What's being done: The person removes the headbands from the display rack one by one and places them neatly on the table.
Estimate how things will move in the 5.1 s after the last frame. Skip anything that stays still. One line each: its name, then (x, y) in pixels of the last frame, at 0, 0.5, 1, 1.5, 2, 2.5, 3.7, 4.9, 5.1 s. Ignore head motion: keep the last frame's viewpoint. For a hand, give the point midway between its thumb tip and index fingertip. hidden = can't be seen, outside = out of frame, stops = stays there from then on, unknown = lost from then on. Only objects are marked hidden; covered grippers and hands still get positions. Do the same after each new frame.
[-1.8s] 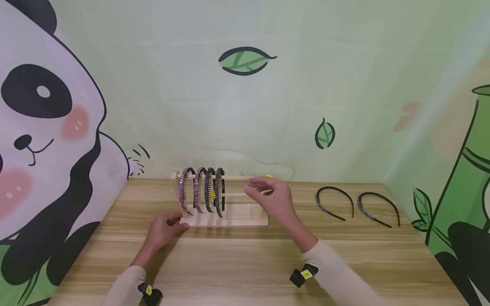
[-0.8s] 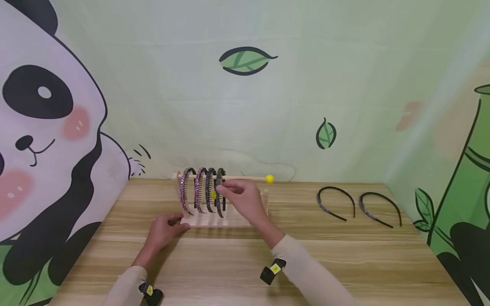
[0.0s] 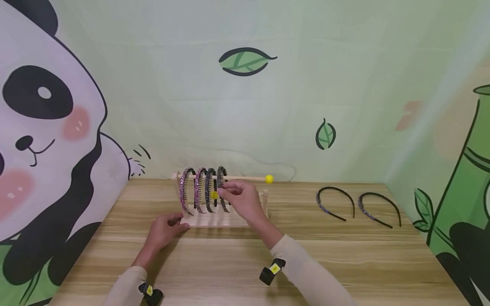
black toothed headband with dark beads: (222, 189) (222, 186) (224, 181) (228, 176) (240, 170) (255, 169) (277, 168) (292, 174) (293, 178)
right hand: (219, 186) (220, 184) (223, 181) (227, 177) (238, 172) (251, 170) (270, 171) (278, 170) (278, 171)

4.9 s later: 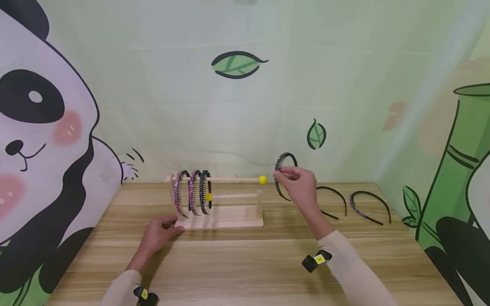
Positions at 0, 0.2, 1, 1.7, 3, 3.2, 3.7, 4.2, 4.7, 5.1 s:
black toothed headband with dark beads: (285, 174) (286, 178) (287, 186) (289, 193) (288, 199) (288, 199) stops
right hand: (271, 170) (271, 171) (269, 177) (268, 183) (268, 188) (268, 189) (267, 192) (271, 186) (274, 180) (274, 178)

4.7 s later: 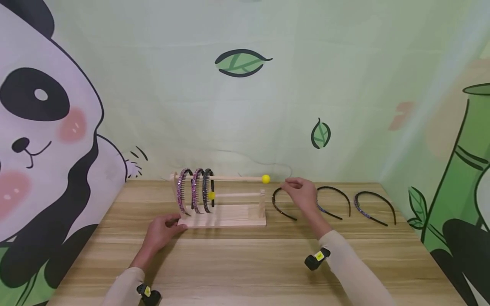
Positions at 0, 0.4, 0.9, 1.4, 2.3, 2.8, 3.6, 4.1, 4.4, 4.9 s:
black toothed headband with silvery rhinestones: (208, 190) (208, 190) (208, 190) (208, 190) (208, 190) (208, 190) (209, 190) (209, 189) (211, 186) (214, 182)
right hand: (277, 180) (277, 177) (273, 175) (255, 178) (220, 184) (211, 184) (204, 183) (207, 182) (208, 181) (212, 178)

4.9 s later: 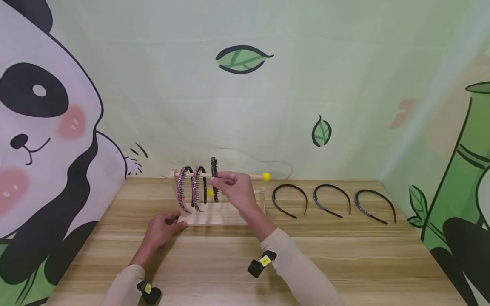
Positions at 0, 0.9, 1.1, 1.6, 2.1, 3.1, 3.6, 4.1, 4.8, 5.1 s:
black toothed headband with silvery rhinestones: (214, 179) (225, 174) (228, 174) (240, 172) (251, 170) (271, 168) (289, 169) (304, 173) (326, 178) (339, 185)
right hand: (212, 176) (222, 171) (226, 170) (237, 168) (248, 166) (264, 164) (281, 166) (294, 167) (311, 171) (320, 175)

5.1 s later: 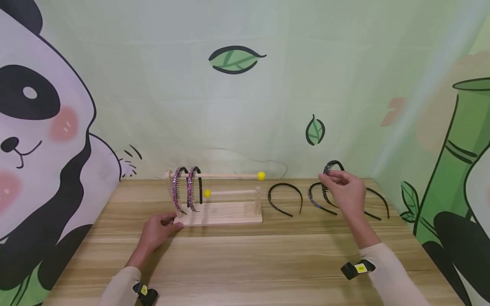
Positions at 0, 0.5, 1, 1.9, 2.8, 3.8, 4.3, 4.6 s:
black toothed headband with silvery rhinestones: (333, 183) (353, 193) (370, 205) (390, 231) (393, 242) stops
right hand: (314, 173) (329, 182) (344, 191) (360, 214) (360, 221) (358, 222) (351, 207) (345, 199)

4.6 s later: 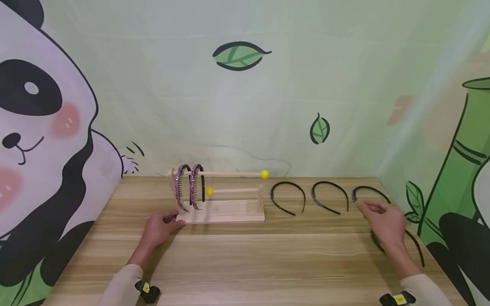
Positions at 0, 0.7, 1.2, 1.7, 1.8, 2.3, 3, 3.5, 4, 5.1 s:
pink rhinestone toothed headband: (197, 186) (197, 186) (197, 186) (197, 186) (197, 186) (197, 186) (197, 186) (196, 187) (196, 185) (198, 173)
right hand: (349, 198) (316, 184) (285, 180) (257, 181) (251, 181) (222, 181) (198, 179) (193, 178) (194, 178) (200, 169)

